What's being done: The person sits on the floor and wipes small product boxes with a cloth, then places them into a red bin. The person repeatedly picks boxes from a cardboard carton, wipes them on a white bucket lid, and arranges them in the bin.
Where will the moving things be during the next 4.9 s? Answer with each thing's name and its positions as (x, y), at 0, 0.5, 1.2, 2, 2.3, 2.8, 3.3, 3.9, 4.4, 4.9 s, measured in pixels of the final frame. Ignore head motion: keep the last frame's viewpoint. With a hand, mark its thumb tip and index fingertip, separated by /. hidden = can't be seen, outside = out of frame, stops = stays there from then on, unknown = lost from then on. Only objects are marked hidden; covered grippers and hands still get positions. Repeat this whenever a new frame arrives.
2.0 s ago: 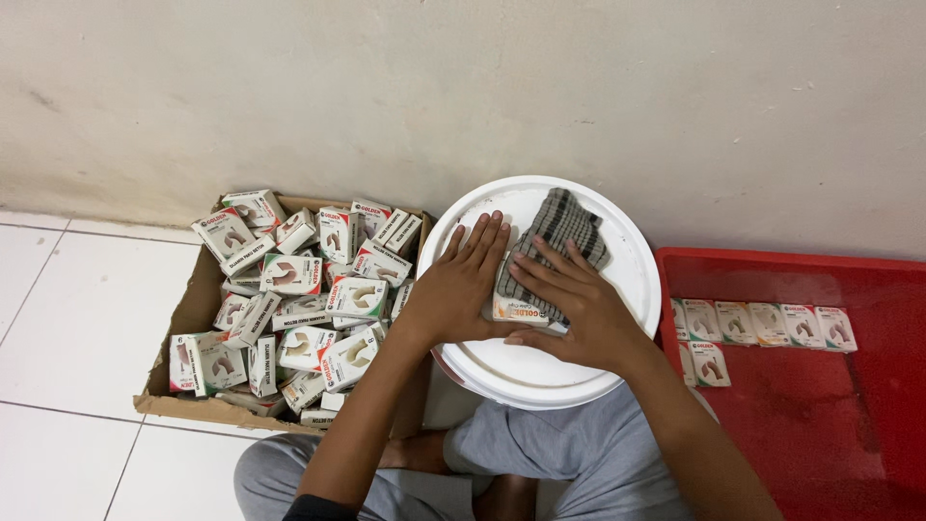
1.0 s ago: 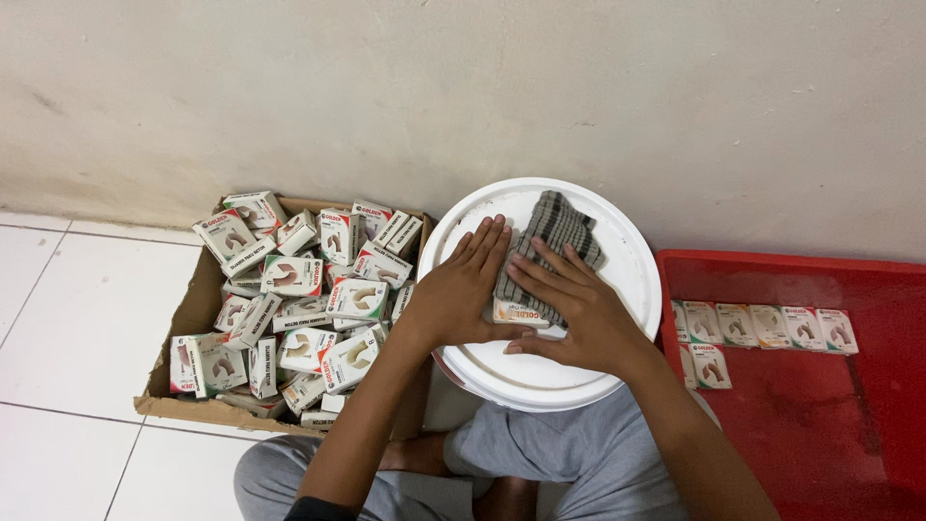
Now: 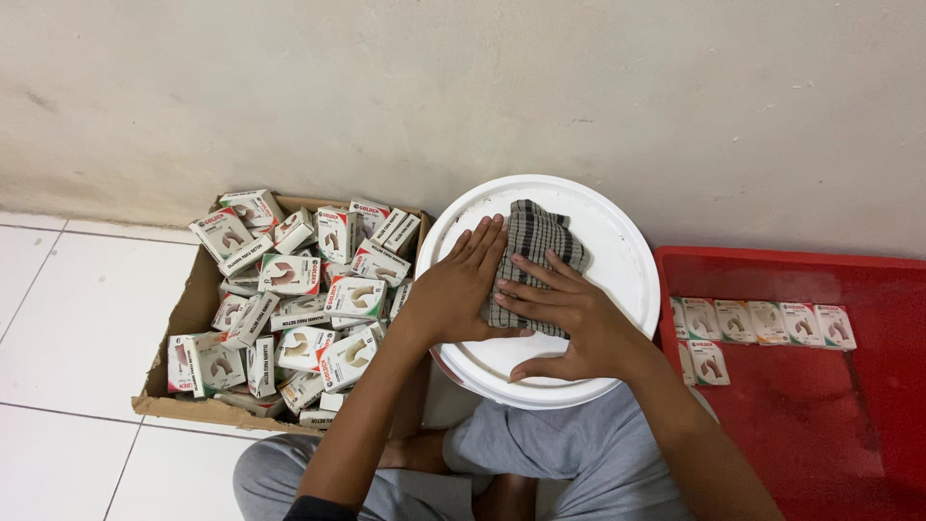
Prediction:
gray checkered cloth: (537, 263) (551, 250) (537, 266) (589, 250) (582, 254) stops
small white box with orange and green corners: (518, 300) (518, 301) (515, 295) (511, 288) (510, 289) (504, 288) (598, 277) (876, 314) (897, 354) (806, 359)
left hand: (525, 339)/(507, 233) (527, 337)/(509, 234) (521, 339)/(507, 232) (522, 339)/(492, 239) (513, 347)/(476, 233) (511, 339)/(472, 240) (596, 332)/(563, 206) (852, 371)/(864, 233) (880, 396)/(888, 299) (797, 392)/(793, 319)
right hand: (508, 380)/(496, 301) (507, 358)/(503, 277) (507, 372)/(498, 302) (566, 330)/(558, 281) (515, 351)/(535, 252) (498, 334)/(525, 248) (585, 337)/(639, 226) (851, 366)/outside (871, 390)/outside (791, 388)/(833, 346)

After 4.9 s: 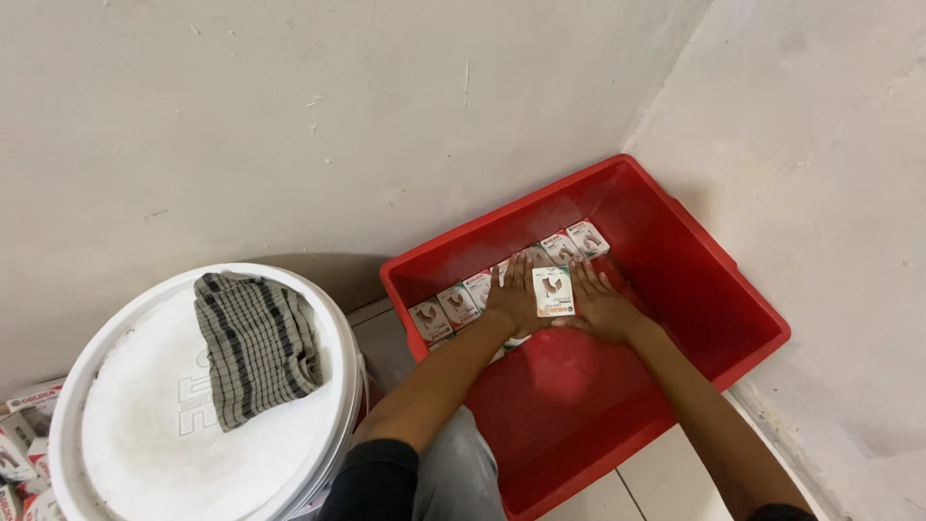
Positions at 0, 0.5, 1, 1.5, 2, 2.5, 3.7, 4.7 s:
small white box with orange and green corners: (553, 291) (549, 301) (544, 305) (540, 301) (538, 302) (534, 303) (441, 364) hidden
left hand: (558, 324)/(530, 262) (549, 344)/(526, 276) (538, 343)/(522, 278) (538, 336)/(519, 269) (539, 335)/(527, 273) (535, 331)/(522, 273) (428, 426)/(377, 321) outside
right hand: (550, 324)/(567, 268) (552, 325)/(561, 281) (552, 330)/(554, 286) (548, 325)/(547, 279) (552, 328)/(552, 279) (539, 328)/(540, 273) (384, 355)/(403, 253) outside

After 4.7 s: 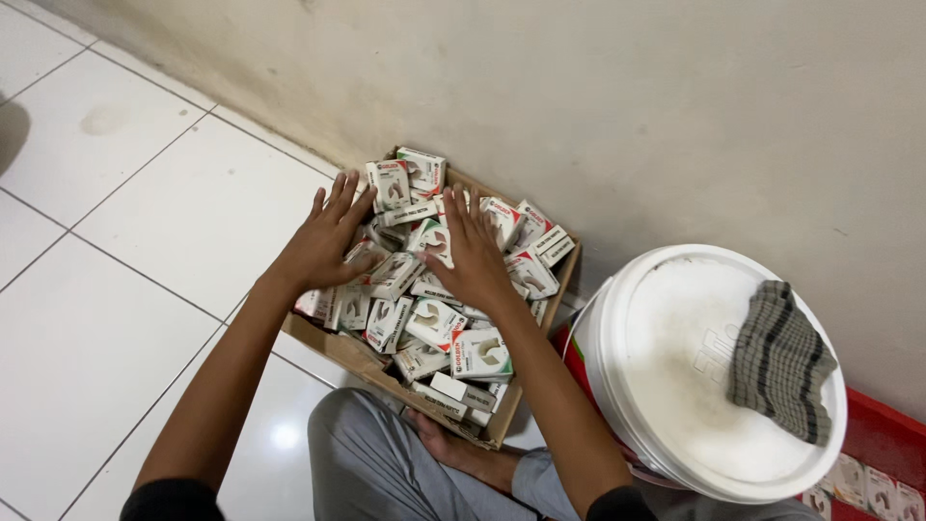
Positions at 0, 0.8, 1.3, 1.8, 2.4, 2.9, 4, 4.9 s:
gray checkered cloth: (781, 362) (781, 362) (781, 362) (781, 362) (781, 362) (781, 362) (781, 362) (783, 342)
small white box with red and green corners: (388, 185) (394, 180) (393, 179) (363, 177) (369, 182) (372, 184) (570, 216) (697, 352)
left hand: (378, 262)/(375, 190) (381, 221)/(380, 138) (383, 217)/(389, 139) (350, 208)/(351, 143) (360, 219)/(343, 141) (364, 223)/(340, 145) (577, 306)/(557, 142) (710, 419)/(735, 313)
right hand: (420, 258)/(446, 192) (398, 183)/(399, 154) (397, 218)/(401, 147) (371, 217)/(381, 134) (358, 219)/(381, 143) (358, 221)/(384, 148) (542, 263)/(615, 169) (791, 388)/(783, 360)

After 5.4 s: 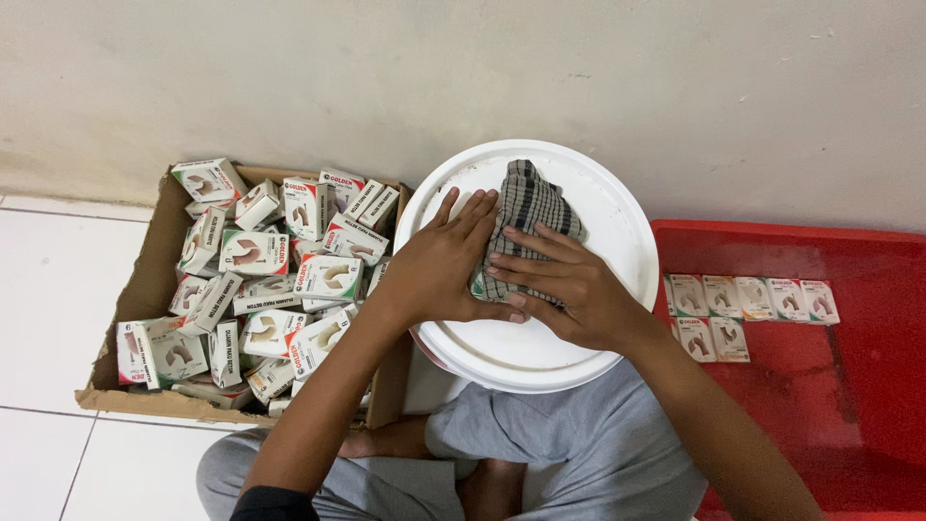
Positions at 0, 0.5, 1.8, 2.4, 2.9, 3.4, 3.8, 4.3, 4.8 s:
gray checkered cloth: (528, 232) (530, 237) (525, 239) (525, 242) (524, 243) (544, 226) (548, 223) (522, 244) (520, 243)
right hand: (511, 294)/(488, 275) (505, 304)/(488, 282) (506, 308)/(482, 279) (508, 302)/(480, 278) (497, 339)/(477, 278) (501, 307)/(489, 251) (506, 296)/(496, 234) (498, 329)/(480, 274) (494, 342)/(477, 280)

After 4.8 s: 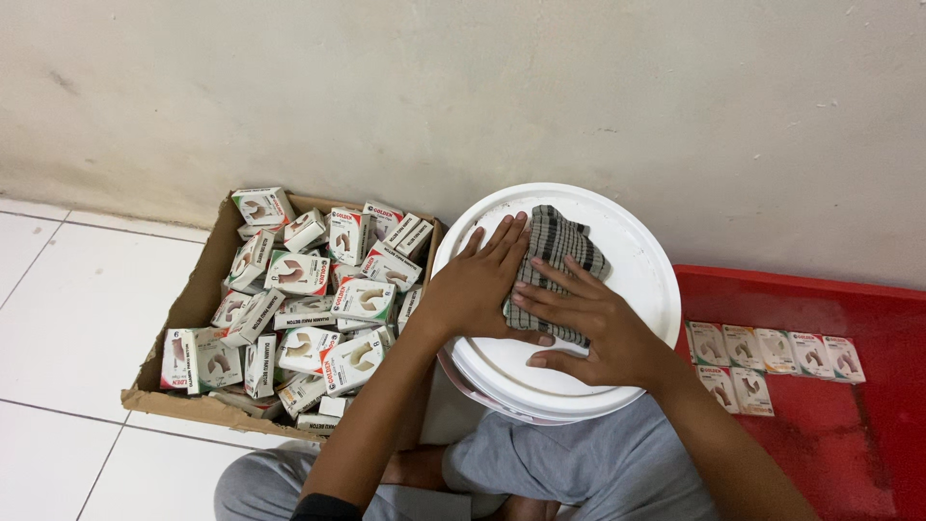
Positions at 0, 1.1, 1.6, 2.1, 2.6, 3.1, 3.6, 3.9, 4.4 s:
gray checkered cloth: (556, 269) (582, 254) (563, 265) (554, 274) (585, 250) (621, 258) stops
small white box with red and green corners: hidden (535, 300) (528, 309) (531, 301) (535, 293) (519, 291) (517, 287) (526, 268) (530, 276)
left hand: (537, 343)/(530, 233) (546, 342)/(533, 231) (547, 345)/(534, 233) (534, 347)/(530, 233) (550, 345)/(529, 240) (512, 343)/(497, 214) (515, 347)/(503, 225) (510, 325)/(511, 190) (506, 292)/(515, 209)
right hand: (525, 362)/(512, 303) (523, 356)/(530, 265) (523, 368)/(517, 283) (528, 403)/(510, 304) (565, 308)/(539, 277) (569, 338)/(563, 242) (525, 339)/(534, 241) (538, 334)/(553, 211) (558, 295)/(565, 221)

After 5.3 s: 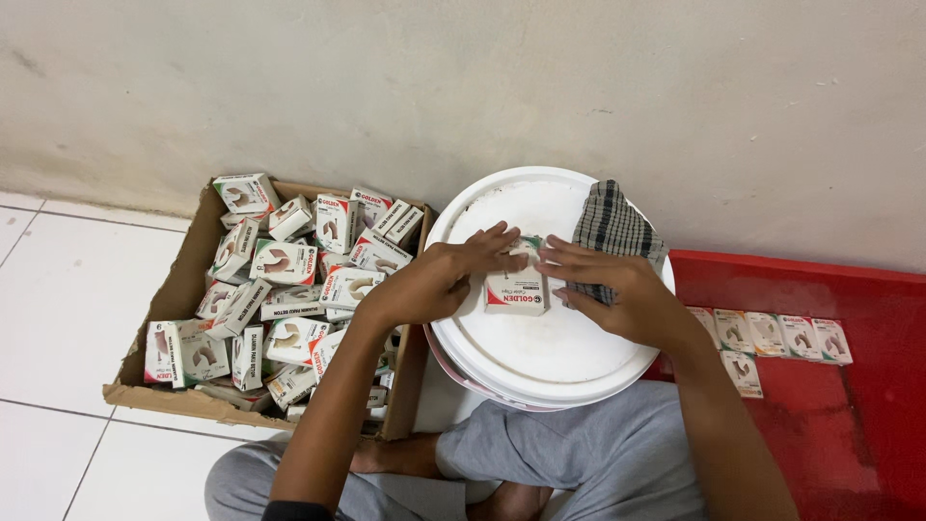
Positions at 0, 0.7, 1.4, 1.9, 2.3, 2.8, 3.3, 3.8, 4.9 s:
gray checkered cloth: (618, 239) (571, 237) (548, 249) (546, 236) (556, 224) (545, 231) (544, 242) (547, 248) (566, 235)
small white box with red and green corners: (517, 276) (525, 279) (500, 290) (501, 289) (521, 286) (509, 290) (497, 291) hidden (520, 286)
left hand: (467, 283)/(525, 262) (548, 331)/(530, 200) (524, 323)/(511, 224) (539, 327)/(512, 218) (540, 328)/(513, 227) (536, 326)/(513, 227) (526, 325)/(510, 223) (526, 326)/(509, 218) (534, 327)/(511, 224)
right hand: (563, 294)/(537, 272) (555, 280)/(539, 247) (528, 320)/(506, 300) (528, 299)/(505, 277) (536, 278)/(516, 250) (522, 298)/(506, 263) (526, 314)/(501, 290) (527, 314)/(501, 291) (523, 316)/(514, 259)

